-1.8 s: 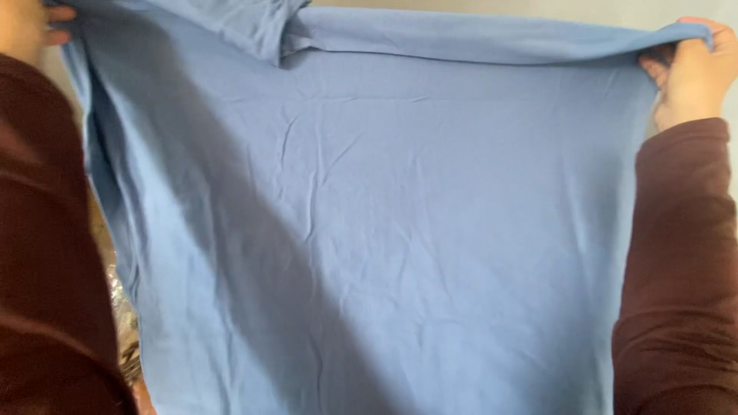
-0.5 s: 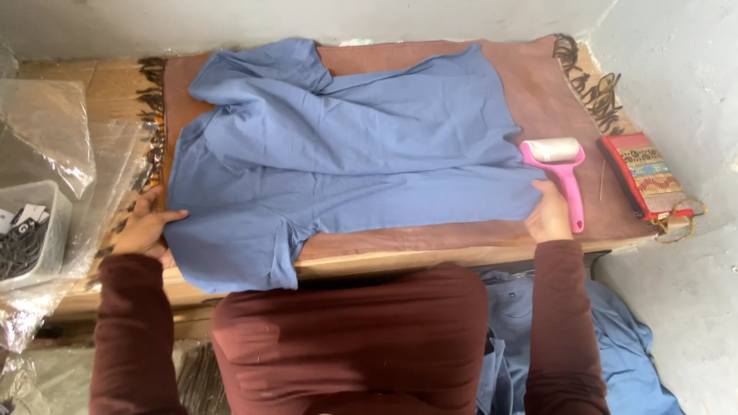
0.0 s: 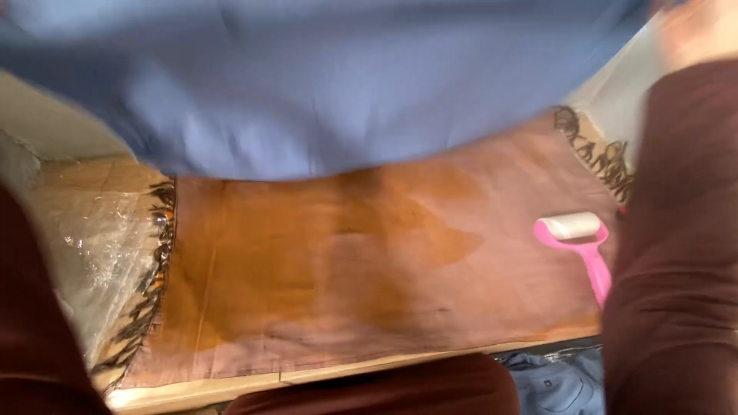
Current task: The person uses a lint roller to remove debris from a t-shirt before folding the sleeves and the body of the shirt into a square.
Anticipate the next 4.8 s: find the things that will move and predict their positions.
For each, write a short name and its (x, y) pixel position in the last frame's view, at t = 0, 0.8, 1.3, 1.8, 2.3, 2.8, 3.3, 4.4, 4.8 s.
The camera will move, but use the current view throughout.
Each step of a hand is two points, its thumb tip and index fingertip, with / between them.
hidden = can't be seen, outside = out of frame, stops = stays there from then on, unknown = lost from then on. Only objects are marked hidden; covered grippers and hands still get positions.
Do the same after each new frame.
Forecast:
blue t-shirt: (334, 69) (356, 220) (356, 240) (351, 234) stops
pink lint roller: (580, 244) (580, 244) (574, 237) (389, 254) (173, 273) (285, 245) (172, 196) (368, 189) (581, 331)
left hand: (70, 96)/(70, 34) (177, 324)/(175, 283) (169, 337)/(154, 321) (174, 337)/(167, 326) (165, 340)/(156, 336) (146, 339)/(151, 323) (151, 336)/(154, 323) (361, 285)/(344, 253) (360, 287)/(342, 254)
right hand: outside (567, 269)/(562, 255) (583, 280)/(606, 260) unknown

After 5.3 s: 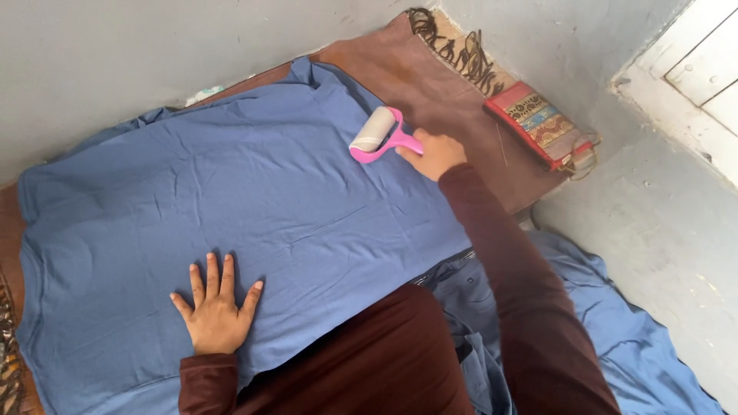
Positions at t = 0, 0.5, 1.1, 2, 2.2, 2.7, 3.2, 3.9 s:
blue t-shirt: (236, 219) (236, 219) (242, 237) (225, 209) stops
pink lint roller: (386, 137) (566, 306) (436, 226) (216, 307) (101, 332) (153, 286) (347, 129) (461, 127)
left hand: (260, 284)/(228, 256) (142, 367)/(94, 366) outside (13, 382)/outside outside (144, 334)/(57, 335) (166, 333)/(111, 314) (164, 331)/(109, 313)
right hand: (403, 151)/(424, 151) (579, 338)/(600, 346) (452, 260)/(465, 261) (235, 332)/(251, 304) (119, 348)/(142, 322) (159, 305)/(182, 283) (359, 158)/(373, 157) (350, 157)/(350, 156)

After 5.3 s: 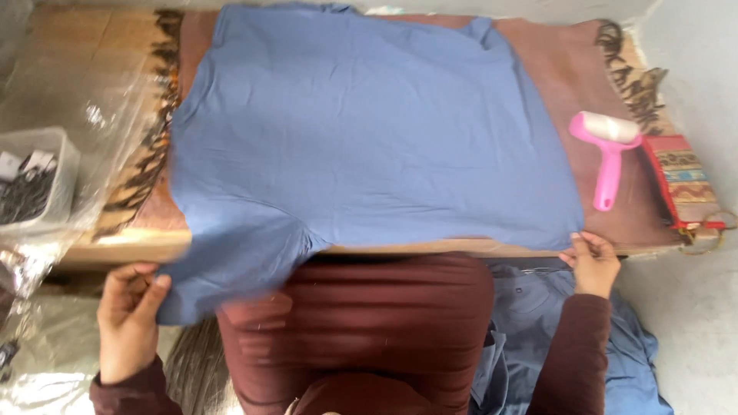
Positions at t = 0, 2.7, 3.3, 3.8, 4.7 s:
blue t-shirt: (369, 138) (390, 123) (378, 148) (395, 140) (391, 128)
left hand: (165, 282)/(150, 270) (138, 188)/(133, 190) (227, 70)/(208, 74) (232, 50)/(222, 51) (312, 184)/(302, 140)
right hand: (576, 236)/(583, 237) (630, 185)/(629, 177) (539, 67)/(549, 63) (562, 52)/(569, 52) (529, 170)/(539, 147)

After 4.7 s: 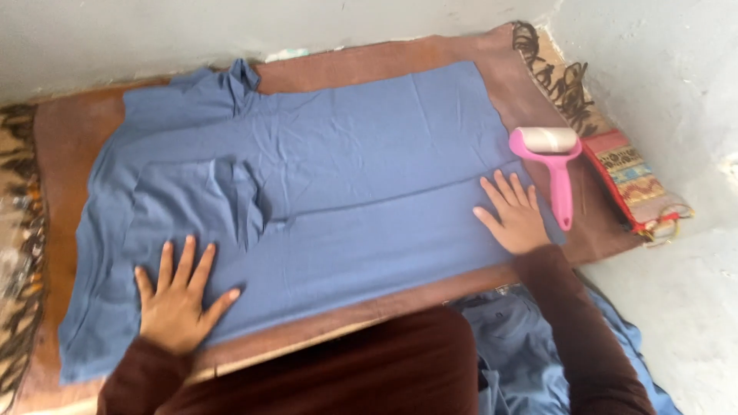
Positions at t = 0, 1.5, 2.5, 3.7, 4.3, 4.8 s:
left hand: (234, 298)/(208, 247) (94, 366)/(61, 360) (39, 390)/(36, 395) (302, 318)/(286, 263) (344, 237)/(342, 218) (326, 215)/(321, 207)
right hand: (480, 210)/(484, 181) (433, 365)/(432, 362) (490, 273)/(479, 268) (483, 254)/(495, 216) (490, 220)/(484, 207) (496, 187)/(500, 177)

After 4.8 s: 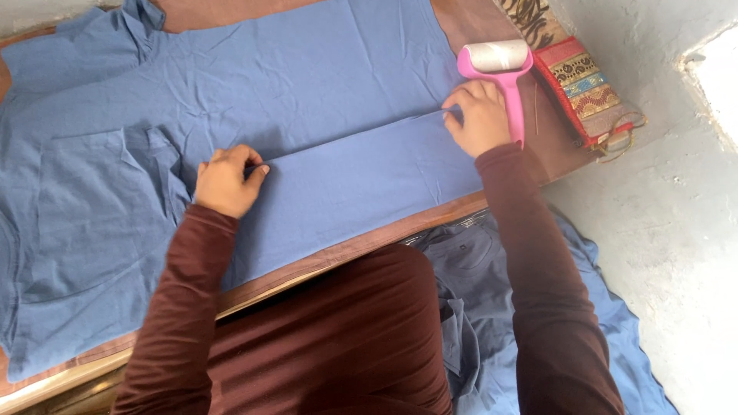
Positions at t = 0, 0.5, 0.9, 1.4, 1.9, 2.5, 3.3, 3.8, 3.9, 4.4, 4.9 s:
blue t-shirt: (242, 144) (243, 163) stops
pink lint roller: (500, 75) (500, 75) (502, 73) (456, 118) (439, 194) (564, 309) (428, 147) (448, 202) (344, 218) (19, 298) (81, 171)
left hand: (264, 172)/(256, 164) (354, 234)/(352, 192) (403, 198)/(401, 192) (355, 179)/(358, 179) (304, 222)/(280, 189) (498, 233)/(512, 196) (325, 244)/(308, 202) (17, 375)/outside (25, 367)/outside outside (81, 322)/(25, 293)
right hand: (445, 119)/(448, 106) (480, 166)/(485, 139) (508, 116)/(532, 92) (482, 149)/(495, 121) (466, 220)/(466, 194) (593, 348)/(601, 323) (464, 177)/(468, 153) (431, 250)/(433, 224) (349, 266)/(341, 242) (11, 329)/outside (53, 204)/(57, 181)

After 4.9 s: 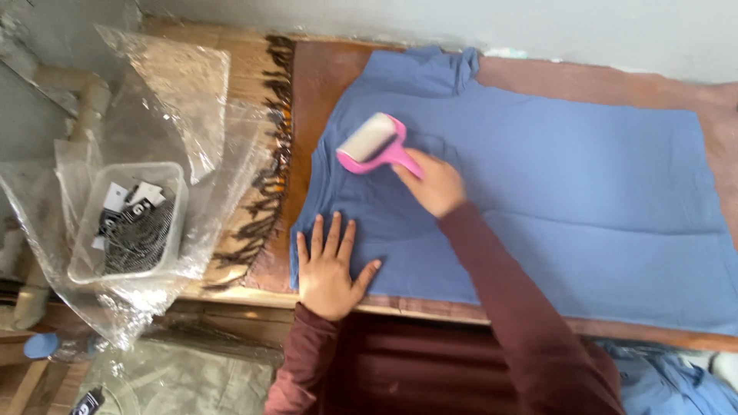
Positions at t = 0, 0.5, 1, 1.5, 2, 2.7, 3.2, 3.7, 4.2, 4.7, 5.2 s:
blue t-shirt: (502, 202) (502, 202) (502, 202) (502, 202) (509, 204) (510, 196) (517, 191) stops
pink lint roller: (382, 149) (483, 202) (546, 137) outside outside outside outside outside outside (689, 189) (344, 96)
left hand: (382, 264)/(353, 222) (381, 266)/(356, 224) (381, 268)/(358, 224) (350, 247)/(326, 217) (353, 172)/(360, 195) (357, 180)/(335, 179) (368, 231)/(368, 212) (296, 271)/(281, 262) (339, 219)/(311, 212) (344, 134)/(322, 133) (310, 123)/(301, 118)
right hand: (394, 169)/(399, 153) (503, 221)/(511, 202) (608, 171)/(604, 163) (734, 214)/outside (427, 156)/(434, 138) (432, 275)/(427, 250) (498, 258)/(498, 225) outside outside (720, 228)/(734, 210) (373, 106)/(378, 99)

